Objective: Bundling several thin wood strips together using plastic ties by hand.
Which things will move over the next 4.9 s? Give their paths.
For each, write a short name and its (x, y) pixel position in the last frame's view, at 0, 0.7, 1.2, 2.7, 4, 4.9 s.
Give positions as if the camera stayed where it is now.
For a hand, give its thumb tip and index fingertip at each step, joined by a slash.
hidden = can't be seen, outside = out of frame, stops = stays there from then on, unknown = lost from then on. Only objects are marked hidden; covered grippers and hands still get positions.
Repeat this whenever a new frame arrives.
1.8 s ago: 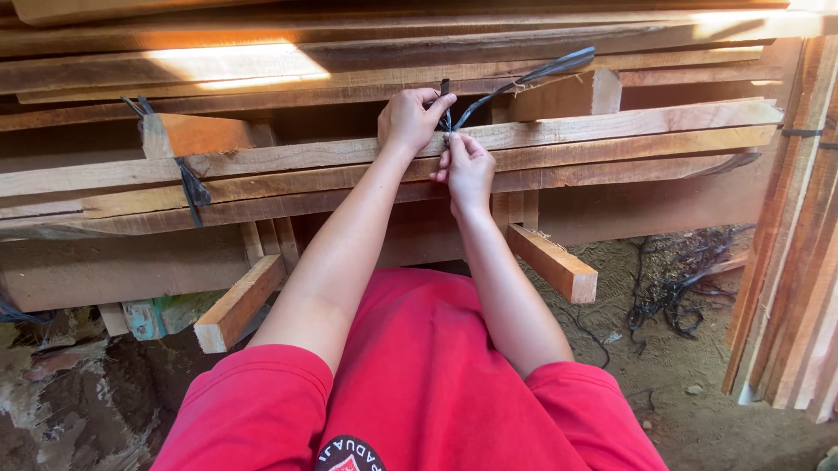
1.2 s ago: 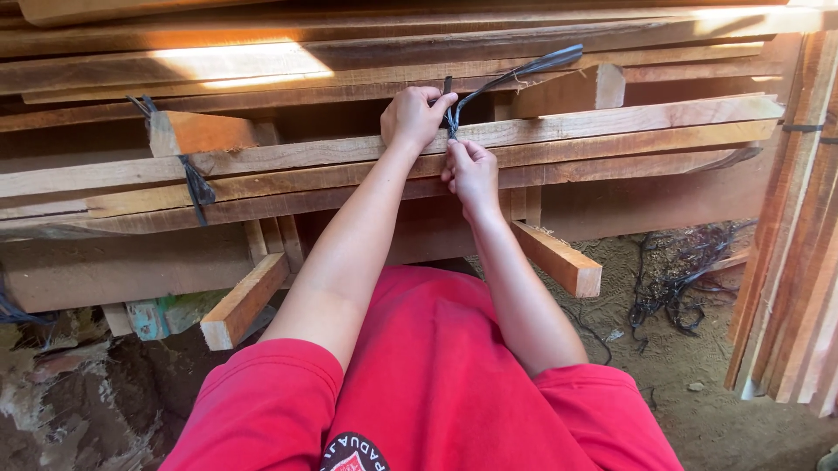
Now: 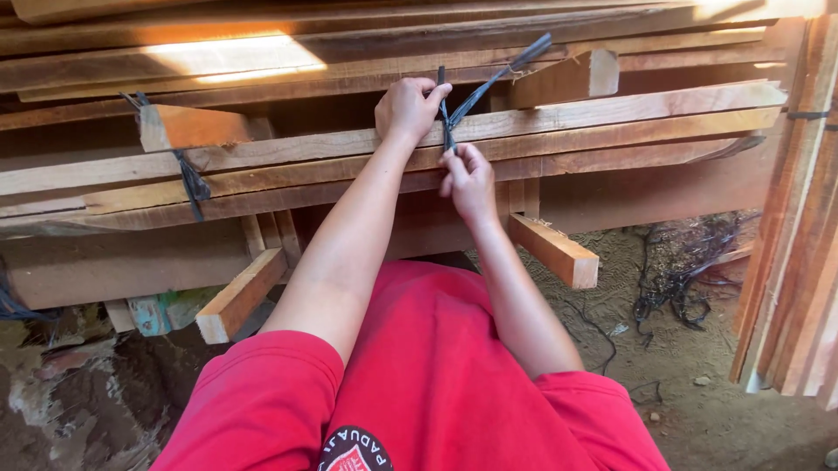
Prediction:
dark blue plastic tie: (448, 128) (462, 119) stops
left hand: (446, 87)/(438, 95) (434, 83)/(436, 82) (368, 138)/(352, 122) (364, 133)/(352, 124) (313, 137)/(342, 176) (305, 139)/(338, 163)
right hand: (452, 157)/(445, 160) (461, 172)/(468, 150) (449, 138)/(462, 122) (385, 161)/(406, 116) (372, 154)/(394, 125) (397, 196)/(376, 113)

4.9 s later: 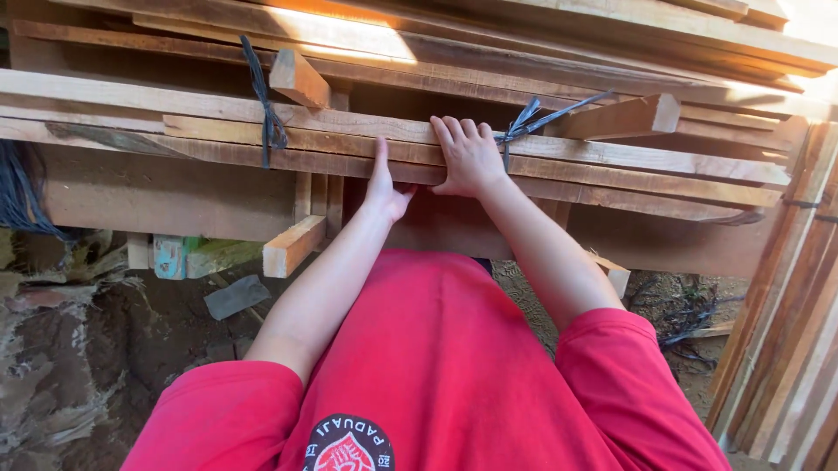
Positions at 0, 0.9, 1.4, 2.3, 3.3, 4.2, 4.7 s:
bundle of thin wood strips: (416, 154) (414, 157) (420, 166) (408, 197) (396, 201) (380, 197) (381, 200)
left hand: (382, 120)/(389, 155) (393, 128)/(392, 164) (400, 161)/(399, 186) (411, 236)/(409, 223) (390, 209)/(390, 224) (362, 164)/(381, 176) (351, 160)/(371, 180)
right hand: (437, 195)/(437, 117) (424, 161)/(438, 141) (432, 192)/(446, 141) (445, 227)/(450, 176) (392, 173)/(422, 183) (394, 163)/(414, 183) (362, 168)/(390, 183)

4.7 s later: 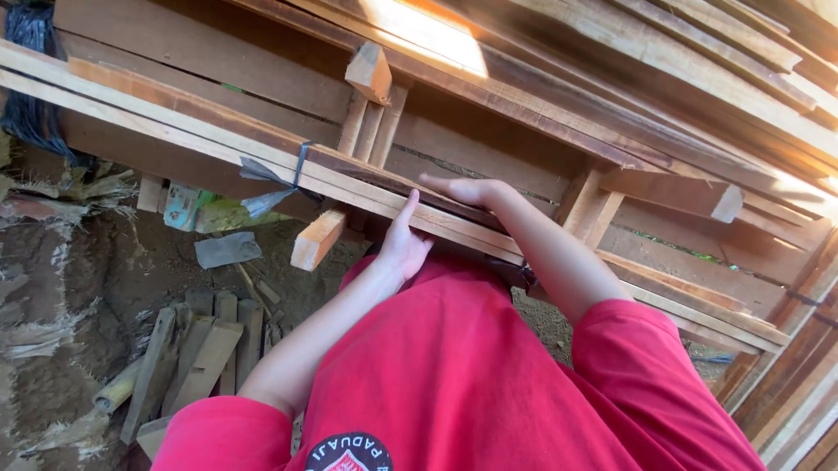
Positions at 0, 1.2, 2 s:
bundle of thin wood strips: (422, 212) (448, 230) (455, 184)
left hand: (419, 176)/(423, 194) (424, 204)/(424, 217) (419, 181)/(415, 198)
right hand: (418, 180)/(434, 197) (474, 261)/(494, 216) (496, 206)/(504, 184)

